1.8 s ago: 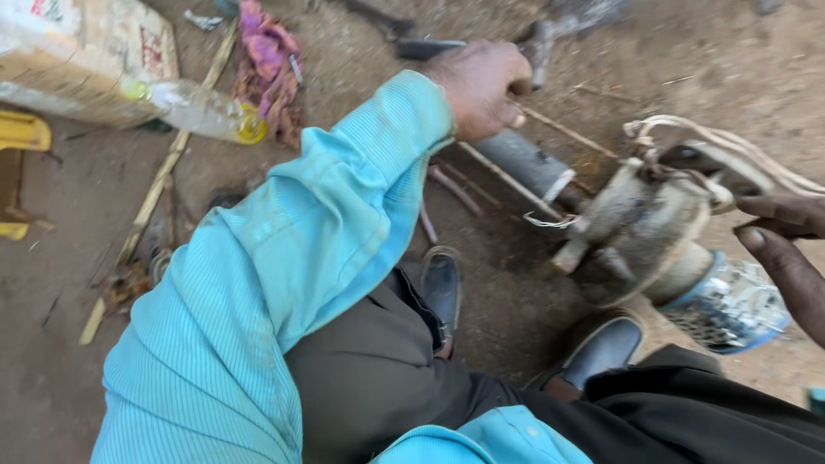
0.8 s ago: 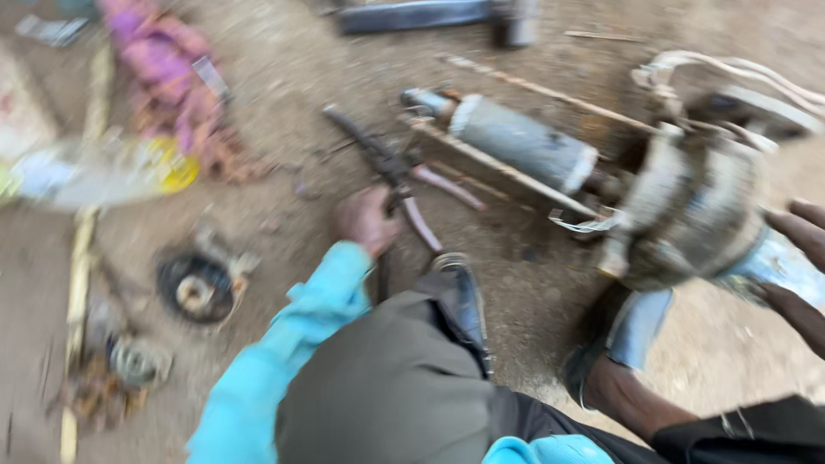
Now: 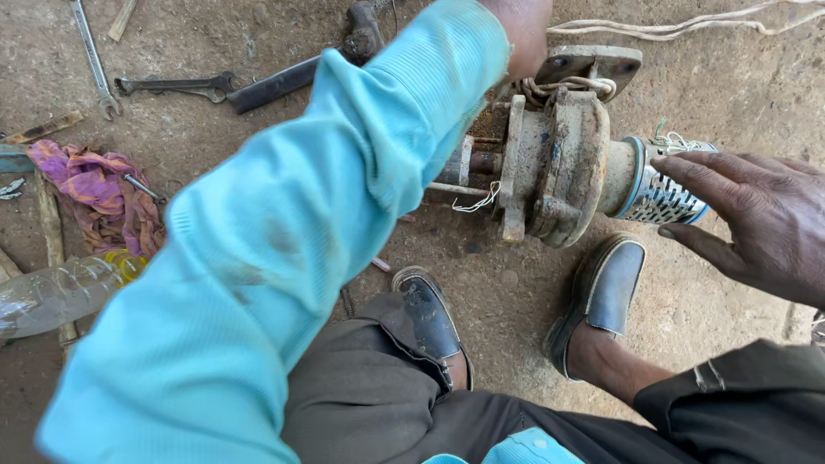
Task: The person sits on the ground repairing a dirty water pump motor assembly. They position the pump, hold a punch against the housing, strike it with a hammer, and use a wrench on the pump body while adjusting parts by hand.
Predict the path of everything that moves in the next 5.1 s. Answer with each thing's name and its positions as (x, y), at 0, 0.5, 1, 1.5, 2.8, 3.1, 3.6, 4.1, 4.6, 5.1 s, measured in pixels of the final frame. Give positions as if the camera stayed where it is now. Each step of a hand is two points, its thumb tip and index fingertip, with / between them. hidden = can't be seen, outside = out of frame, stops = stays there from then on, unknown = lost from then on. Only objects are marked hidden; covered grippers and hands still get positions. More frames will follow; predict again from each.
water pump motor assembly: (526, 168) (533, 165) (534, 180) (532, 183) (531, 176) (532, 178) (528, 199) (539, 188) (526, 178) (499, 188)
small open-ended steel wrench: hidden hidden hidden hidden (555, 86) (559, 88) (561, 128) (569, 112) hidden hidden
left hand: (530, 49)/(519, 37) (575, 17)/(567, 6) (594, 45)/(583, 26) (589, 25)/(582, 6) (577, 9)/(569, 24) (579, 14)/(577, 12) (592, 45)/(581, 48) (608, 27)/(593, 29) (583, 18)/(570, 18) (559, 40)/(548, 50)
right hand: (666, 234)/(664, 158) (624, 239)/(639, 145) (625, 248)/(632, 158) (625, 249)/(633, 162) (619, 238)/(626, 155) (617, 242)/(628, 162) (605, 260)/(624, 193) (634, 110)/(652, 55) (572, 65)/(590, 73) (536, 78)/(552, 90)

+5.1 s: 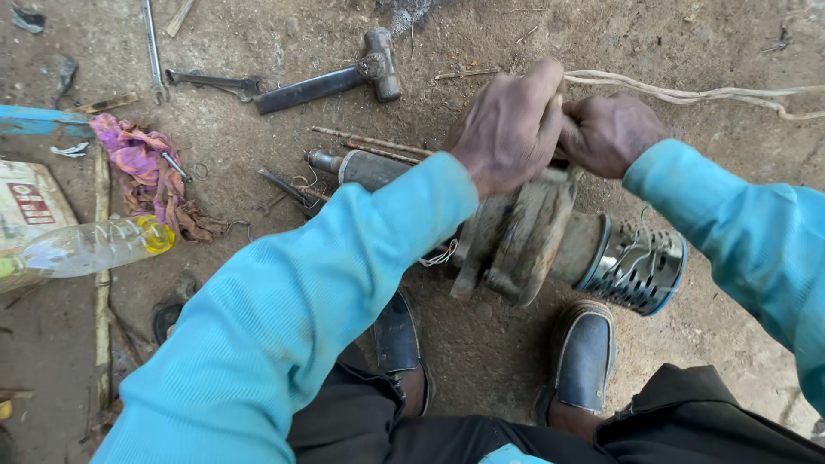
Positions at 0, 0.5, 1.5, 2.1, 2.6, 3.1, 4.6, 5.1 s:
water pump motor assembly: (500, 222) (486, 261) (493, 265) (485, 246) (484, 216) (496, 198) (505, 207) (507, 214)
small open-ended steel wrench: hidden hidden hidden hidden hidden (530, 83) (543, 93) (541, 98)
steel punch rod: hidden (299, 270) (299, 270) (299, 270) hidden hidden (385, 149) (502, 59)
left hand: (558, 97)/(548, 105) (542, 155)/(535, 157) (529, 186)/(525, 177) (536, 156)/(521, 151) (545, 80)/(536, 77) (452, 75)/(430, 51) (371, 166)/(370, 149) (501, 68)/(526, 19)
right hand: (551, 122)/(570, 134) (531, 153)/(540, 151) (529, 168)/(530, 137) (513, 208)/(509, 183) (514, 141)/(518, 135) (517, 123)/(517, 128) (524, 131)/(520, 139) (522, 136)/(518, 141)

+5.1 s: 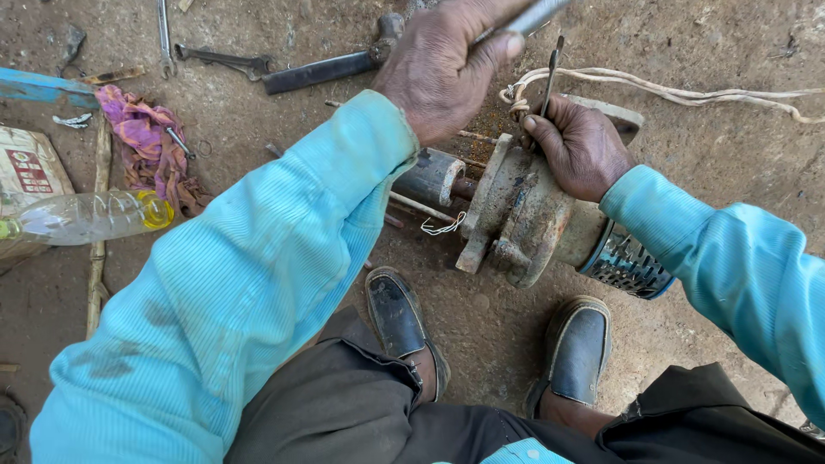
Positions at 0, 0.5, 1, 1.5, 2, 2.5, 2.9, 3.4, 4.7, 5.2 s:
water pump motor assembly: (509, 204) (510, 202) (510, 201) (508, 197) (514, 194) (514, 185) (508, 182) (485, 190) (523, 205) (531, 210)
metal-handled hammer: (355, 63) (355, 63) (355, 63) (355, 63) (355, 63) (355, 63) (355, 63) (355, 63) (383, 68) (385, 45)
small open-ended steel wrench: (549, 88) (554, 87) (555, 84) (558, 75) (568, 70) (562, 79) (548, 69) (515, 73) (594, 103) (596, 104)
steel punch rod: (522, 23) (532, 16) (549, 22) (536, 27) (261, 157) (286, 272) (291, 255) stops
left hand: (515, 48)/outside (527, 45)/outside (526, 59)/outside (510, 71)/(529, 18) (311, 170)/(295, 164) (304, 275)/(286, 270) (349, 247)/(333, 229) (393, 151)/(361, 122) (380, 82)/(378, 58) (389, 65)/(379, 46)
right hand: (529, 124)/(524, 130) (533, 123)/(530, 133) (533, 123)/(534, 135) (535, 118)/(533, 129) (541, 108)/(536, 123) (538, 99)/(534, 114) (523, 102)/(523, 113) (492, 101)/(494, 103) (612, 93)/(585, 99) (621, 125)/(615, 106)

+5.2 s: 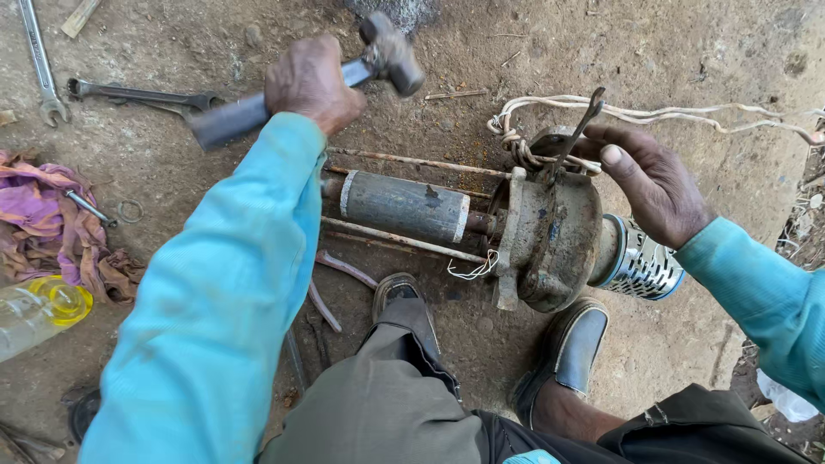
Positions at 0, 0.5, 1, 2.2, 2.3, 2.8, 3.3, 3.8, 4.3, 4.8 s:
water pump motor assembly: (531, 235) (530, 234) (530, 234) (518, 235) (515, 233) (508, 234) (507, 240) (513, 241) (508, 228) (512, 222)
metal-handled hammer: (346, 77) (480, 203) (499, 201) (555, 138) (550, 128) (587, 116) (617, 127) (603, 139) (492, 83) (265, 120)
small open-ended steel wrench: (576, 133) (570, 129) (572, 125) hidden hidden hidden hidden (555, 101) (519, 82) (484, 63)
left hand: (350, 98)/(337, 78) (504, 197)/(498, 217) (521, 195)/(524, 219) (555, 161)/(541, 149) (548, 154)/(535, 146) (568, 150)/(543, 138) (589, 162)/(558, 136) (579, 148)/(538, 141) (486, 113)/(459, 124) (266, 140)/(252, 122)
right hand: (609, 153)/(588, 132) (580, 114)/(569, 93) (581, 112)/(564, 107) (536, 144)/(571, 109) (534, 146)/(560, 112) (524, 153)/(528, 129) (524, 169)/(543, 124) (534, 150)/(562, 106) (533, 157)/(557, 111) (551, 147)/(559, 116)

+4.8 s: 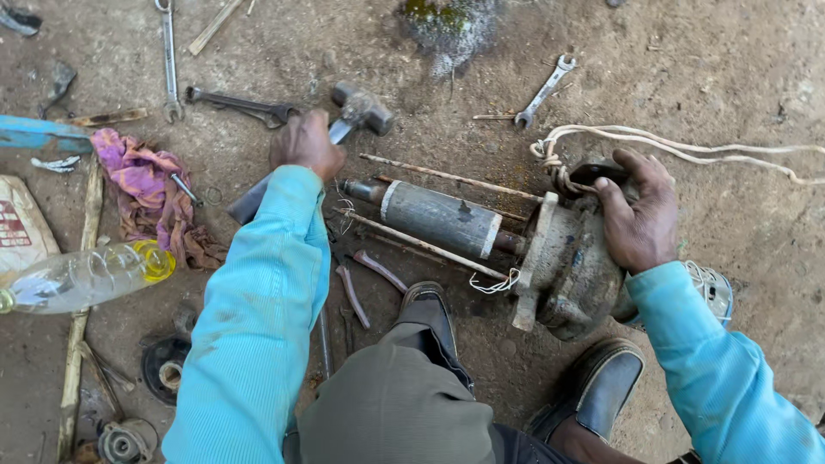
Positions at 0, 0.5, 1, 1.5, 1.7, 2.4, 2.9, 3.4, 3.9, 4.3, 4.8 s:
water pump motor assembly: (552, 255) (565, 260) (573, 262) (562, 260) (556, 261) (556, 270) (556, 268) (545, 279) (546, 281) (546, 274) (545, 267)
metal-handled hammer: (335, 133) (321, 161) (312, 169) stops
small open-ended steel wrench: (545, 92) (545, 92) (545, 92) (545, 92) (545, 92) (560, 106) (576, 147) (596, 171) (595, 169) (613, 163) (618, 146)
left hand: (334, 150)/(325, 133) (324, 178)/(314, 164) (398, 304)/(393, 275) (378, 241)/(371, 233) (434, 158)/(424, 163) (538, 122)/(543, 100) (588, 154)/(577, 157) (607, 177)/(586, 183) (605, 184)/(583, 184) (621, 165)/(601, 160) (620, 162)/(597, 164)
right hand: (603, 185)/(617, 155) (633, 184)/(633, 162) (614, 217)/(618, 188) (609, 246)/(602, 215) (605, 250)/(601, 221) (620, 237)/(616, 207) (625, 224)/(624, 199) (615, 212)/(610, 184) (608, 214)/(603, 180) (610, 208)/(606, 175) (603, 202)/(598, 178)

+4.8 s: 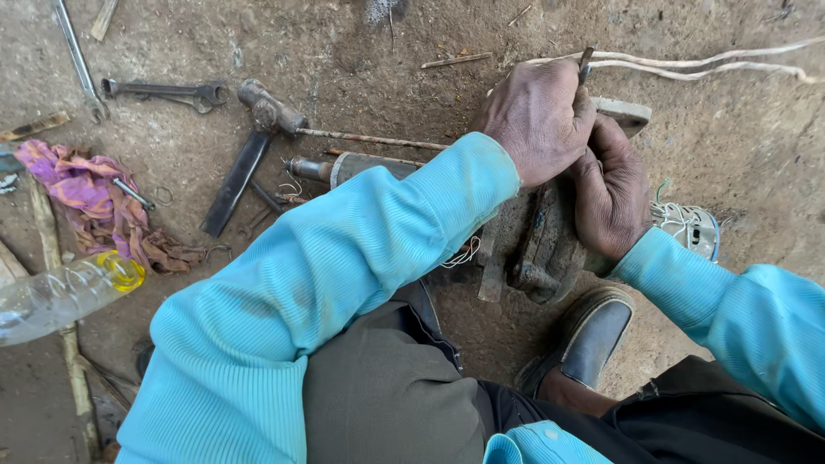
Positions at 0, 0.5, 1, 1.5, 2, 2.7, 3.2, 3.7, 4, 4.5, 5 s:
metal-handled hammer: (254, 148) (254, 148) (267, 118) (272, 136) (318, 108) (538, 23) (541, 19) (530, 35) (497, 58) (479, 82) (469, 91)
small open-ended steel wrench: (583, 75) (603, 70) (599, 97) (591, 97) (580, 93) (584, 86) (576, 91) (565, 102) (559, 108) (593, 92) (607, 90)
left hand: (587, 93)/(564, 99) (585, 78)/(551, 70) (273, 118)/(243, 108) (289, 137)/(265, 122) (307, 77)/(350, 75) (519, 31)/outside (561, 32)/(547, 20) (546, 56)/(518, 75) (511, 79)/(505, 102) (495, 120)/(488, 133) (490, 125)/(483, 141)
right hand: (570, 144)/(564, 115) (568, 118)/(566, 73) (592, 91)/(572, 86) (572, 102)/(559, 90) (560, 108)/(547, 90) (561, 103)/(552, 117) (558, 106)/(546, 110) (559, 99)/(553, 115) (559, 98)/(557, 118) (576, 94)/(563, 105) (590, 85)/(573, 102)

